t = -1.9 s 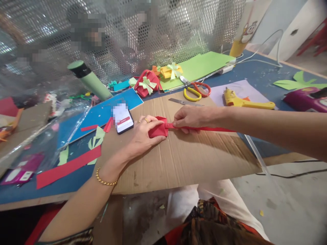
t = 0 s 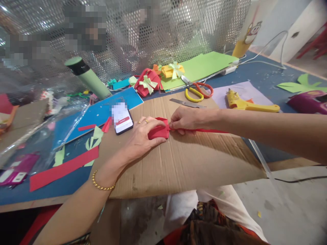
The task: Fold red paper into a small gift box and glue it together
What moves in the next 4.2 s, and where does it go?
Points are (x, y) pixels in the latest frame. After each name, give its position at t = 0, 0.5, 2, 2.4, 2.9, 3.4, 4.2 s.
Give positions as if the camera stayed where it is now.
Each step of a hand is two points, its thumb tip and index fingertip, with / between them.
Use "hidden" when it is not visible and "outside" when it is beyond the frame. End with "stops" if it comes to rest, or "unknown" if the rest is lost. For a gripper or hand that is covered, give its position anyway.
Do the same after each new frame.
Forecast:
left hand: (165, 137)/(166, 126) (165, 137)/(167, 130) (165, 137)/(166, 131) (165, 137)/(168, 129) (164, 137)/(166, 124) (164, 137)/(165, 134) (165, 138)/(168, 131)
right hand: (169, 128)/(180, 133) (171, 128)/(180, 133) (175, 122)/(184, 129) (178, 125)/(189, 130) (178, 126)/(188, 131) stops

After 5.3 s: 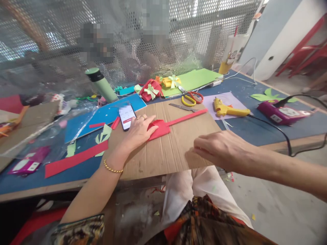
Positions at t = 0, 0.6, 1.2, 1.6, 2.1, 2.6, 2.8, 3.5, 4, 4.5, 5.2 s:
folded red paper with ribbon strip: (159, 129) (177, 144) (177, 138) (180, 123) (179, 129) (180, 131) (179, 131) (177, 133) (177, 135) (179, 134) (177, 135)
left hand: (156, 125)/(156, 118) (171, 139)/(165, 124) (178, 124)/(167, 114) (184, 110)/(182, 111) (181, 117)/(179, 118) (182, 118)/(179, 120) (181, 120)/(178, 122) (181, 118)/(177, 123) (180, 122)/(175, 124) (182, 118)/(177, 123) (177, 118)/(173, 122)
right hand: (195, 148)/(205, 155) (184, 131)/(185, 133) (178, 126)/(183, 118) (182, 102)/(189, 107) (177, 108)/(187, 112) (177, 112)/(182, 112) (178, 113)/(182, 113) (176, 111)/(182, 114) (175, 110)/(180, 113) (176, 110)/(181, 114) (177, 116)/(176, 119)

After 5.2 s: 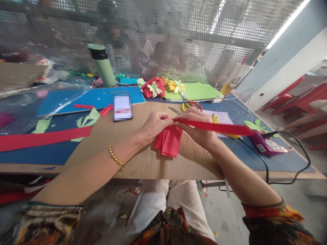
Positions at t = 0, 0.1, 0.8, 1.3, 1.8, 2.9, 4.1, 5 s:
folded red paper with ribbon strip: (169, 140) (169, 138) (167, 132) (167, 131) (166, 131) (165, 132) (165, 113) (162, 142)
left hand: (173, 122)/(169, 125) (173, 121)/(169, 124) (168, 117)/(162, 122) (167, 117)/(164, 122) (167, 117)/(161, 120) (173, 117)/(165, 119) (162, 98)/(157, 104) (168, 143)/(162, 144)
right hand: (175, 120)/(173, 123) (175, 124)/(171, 123) (175, 128)/(168, 129) (174, 133)/(167, 136) (173, 134)/(166, 136) (170, 132)/(167, 133) (164, 129)/(165, 131) (175, 144)/(183, 144)

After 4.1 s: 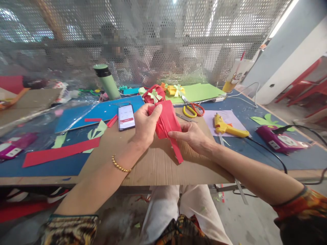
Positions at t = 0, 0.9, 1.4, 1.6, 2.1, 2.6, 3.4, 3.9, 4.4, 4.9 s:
folded red paper with ribbon strip: (166, 119) (166, 148) (171, 126) (175, 128) (172, 134) (172, 136) (169, 133) (161, 124) (159, 123) (155, 120)
scissors with red and yellow handles: (190, 108) (190, 108) (190, 108) (190, 108) (190, 108) (190, 108) (190, 108) (190, 108) (189, 102) (196, 116)
left hand: (162, 105)/(158, 112) (171, 148)/(165, 150) (182, 123)/(176, 118) (184, 124)/(178, 122) (185, 129)/(178, 128) (185, 130)/(178, 129) (177, 127)/(176, 123) (170, 116)/(165, 113) (169, 115)/(165, 114) (163, 111)/(160, 110)
right hand: (166, 135)/(168, 136) (179, 149)/(187, 149) (190, 101)/(192, 113) (182, 116)/(185, 122) (177, 126)/(179, 128) (182, 113)/(186, 121) (259, 90)/(254, 104) (194, 112)/(193, 117) (186, 105)/(189, 100) (183, 126)/(187, 118)

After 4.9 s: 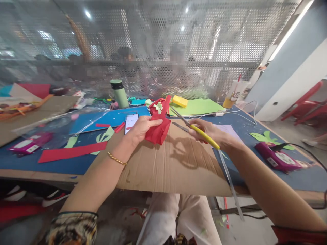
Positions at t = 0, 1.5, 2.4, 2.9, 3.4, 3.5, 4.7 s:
folded red paper with ribbon strip: (158, 129) (162, 136) (164, 135) (168, 155) (170, 141) (175, 135) (172, 138)
scissors with red and yellow handles: (194, 128) (188, 136) (188, 134) (190, 139) (187, 132) stops
left hand: (166, 121)/(163, 120) (172, 130)/(170, 125) (173, 131)/(170, 128) (176, 153)/(174, 152) (179, 134)/(179, 138) (171, 120)/(175, 127) (171, 132)/(173, 131)
right hand: (183, 136)/(187, 129) (180, 143)/(181, 132) (189, 136)/(187, 131) (181, 144)/(169, 129) (184, 137)/(185, 139) (188, 133)/(189, 135) (185, 141)/(181, 145)

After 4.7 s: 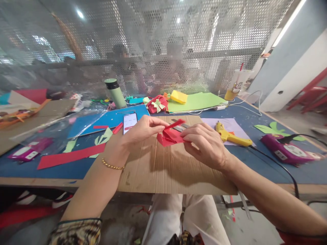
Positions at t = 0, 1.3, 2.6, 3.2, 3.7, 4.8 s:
folded red paper with ribbon strip: (171, 136) (174, 140) (174, 144) (175, 146) (174, 146) (172, 141)
left hand: (169, 130)/(172, 129) (177, 140)/(185, 142) (175, 137)/(187, 139) (176, 138)/(188, 140) (174, 139)/(183, 143) (175, 134)/(175, 135)

